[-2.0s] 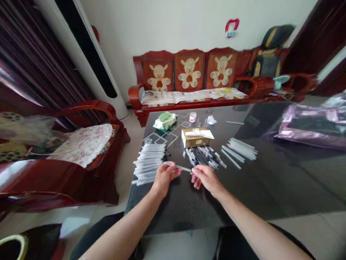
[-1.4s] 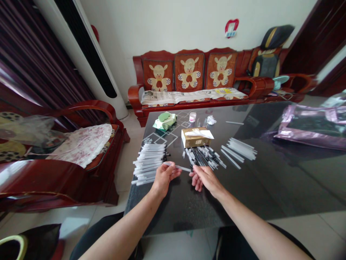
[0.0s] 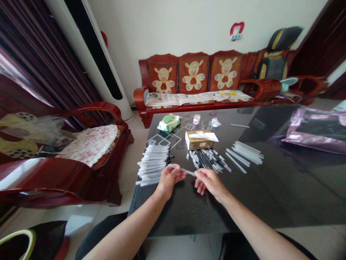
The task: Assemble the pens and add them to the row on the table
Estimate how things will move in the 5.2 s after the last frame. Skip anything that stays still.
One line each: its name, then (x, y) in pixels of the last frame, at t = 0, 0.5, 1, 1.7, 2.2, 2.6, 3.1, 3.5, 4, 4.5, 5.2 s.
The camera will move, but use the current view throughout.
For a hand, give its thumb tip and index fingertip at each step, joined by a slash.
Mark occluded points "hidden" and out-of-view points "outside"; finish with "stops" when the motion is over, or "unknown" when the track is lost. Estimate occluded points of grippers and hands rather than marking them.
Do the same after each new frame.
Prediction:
translucent white pen: (186, 171) (202, 154) (203, 155) (191, 164) (190, 165) (189, 166) (185, 170) (185, 170) (182, 168) (160, 149) hidden
small clear pen cap: (188, 156) (188, 155) (189, 159) (173, 161) (174, 161) hidden hidden hidden hidden hidden hidden
left hand: (180, 167)/(180, 167) (187, 158)/(189, 155) (188, 161)/(188, 161) (172, 158)/(171, 159) (173, 160)/(172, 160) (176, 161)/(174, 164) (174, 161)/(170, 165) (174, 161)/(172, 164) (172, 161)/(171, 158) (155, 149)/(155, 145) (164, 154)/(164, 152)
right hand: (196, 173)/(193, 178) (211, 159)/(211, 162) (211, 159)/(210, 162) (205, 167)/(204, 169) (204, 168)/(203, 170) (202, 170)/(200, 169) (196, 176)/(194, 180) (197, 176)/(197, 184) (197, 173)/(195, 180) (172, 185)/(171, 190) (193, 166)/(189, 163)

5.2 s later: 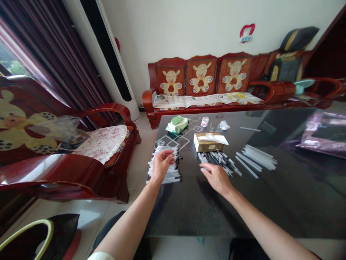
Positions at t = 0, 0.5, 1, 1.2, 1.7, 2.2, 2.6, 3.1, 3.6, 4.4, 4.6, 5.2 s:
translucent white pen barrel: (247, 167) (247, 167) (247, 167) (247, 167) (247, 167) (247, 167) (247, 167) (242, 162) (232, 163) (213, 168) (209, 172) (207, 176)
thin pen refill: hidden hidden hidden hidden hidden hidden (209, 174) (196, 173) (201, 181) (206, 193) (207, 191) hidden
left hand: (174, 155)/(174, 152) (204, 185)/(211, 178) (203, 185)/(208, 181) (202, 185)/(208, 181) (196, 165)/(200, 160) (202, 156)/(206, 154) (203, 179)/(202, 176) (200, 170)/(199, 173) (205, 177)/(206, 176) (211, 185)/(211, 182) (207, 178)/(208, 176) (211, 184)/(207, 168)
right hand: (203, 168)/(199, 165) (228, 169)/(225, 169) (222, 171)/(222, 174) (223, 171)/(221, 173) (221, 173)/(221, 173) (224, 174)/(224, 175) (216, 181)/(214, 182) (245, 165)/(244, 168) (232, 165)/(232, 170) (213, 172)/(213, 177) (210, 174)/(210, 179) (209, 175)/(210, 180)

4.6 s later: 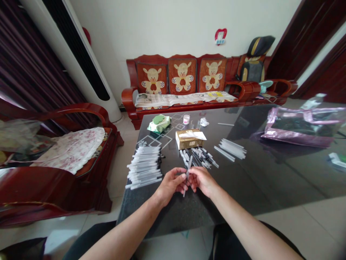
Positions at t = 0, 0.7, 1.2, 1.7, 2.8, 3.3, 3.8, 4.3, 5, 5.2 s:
translucent white pen barrel: (189, 168) (187, 172) (178, 178) (176, 174) stops
left hand: (185, 174)/(187, 172) (189, 179)/(186, 164) (180, 170)/(180, 175) (176, 167)/(177, 171) stops
right hand: (189, 169)/(189, 175) (188, 171)/(189, 176) (184, 182)/(185, 186) unknown

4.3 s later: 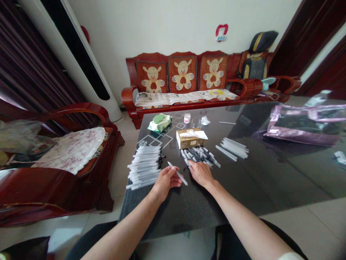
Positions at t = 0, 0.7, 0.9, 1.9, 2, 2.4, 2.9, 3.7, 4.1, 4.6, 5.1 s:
translucent white pen barrel: (178, 173) (178, 173) (178, 173) (174, 165) stops
left hand: (177, 167)/(179, 169) (177, 168)/(179, 170) (177, 168)/(179, 170) (172, 164)/(170, 164) stops

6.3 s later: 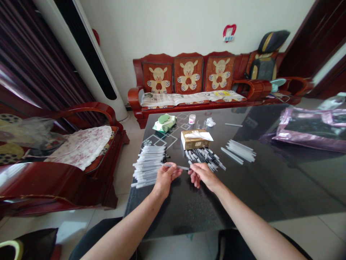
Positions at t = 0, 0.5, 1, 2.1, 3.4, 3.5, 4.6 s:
translucent white pen barrel: (179, 167) (180, 167) (161, 159) hidden hidden hidden hidden
left hand: (177, 165)/(176, 165) (177, 166)/(177, 166) (161, 162)/(164, 161) (186, 184)/(191, 182) (185, 182)/(190, 181) (185, 181)/(190, 180) (182, 171)/(183, 168)
right hand: (191, 165)/(189, 173) (194, 165)/(193, 170) (194, 165)/(193, 169) (196, 170)/(196, 167) (199, 160)/(199, 159) (198, 160)/(199, 159) (193, 167)/(192, 163)

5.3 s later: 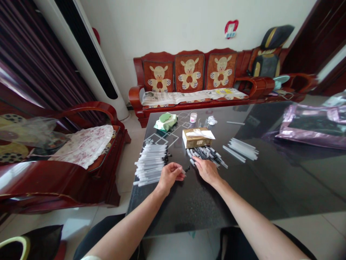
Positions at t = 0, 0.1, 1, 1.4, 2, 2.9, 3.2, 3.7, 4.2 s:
small clear pen cap: (183, 173) (183, 171) (184, 171) (186, 174) (196, 172) stops
thin pen refill: hidden hidden hidden (208, 160) (216, 155) (224, 151) (224, 155) hidden hidden
left hand: (184, 167)/(182, 168) (183, 167)/(183, 168) (183, 167)/(182, 168) (185, 170)/(184, 170) (186, 173)/(190, 166) (192, 186)/(199, 179) stops
right hand: (196, 162)/(192, 156) (200, 159)/(196, 155) (210, 160)/(210, 162) (209, 160)/(210, 163) (219, 159)/(218, 157) (232, 158)/(233, 155) (230, 163)/(229, 163) (225, 161)/(225, 163) (223, 163)/(221, 165)

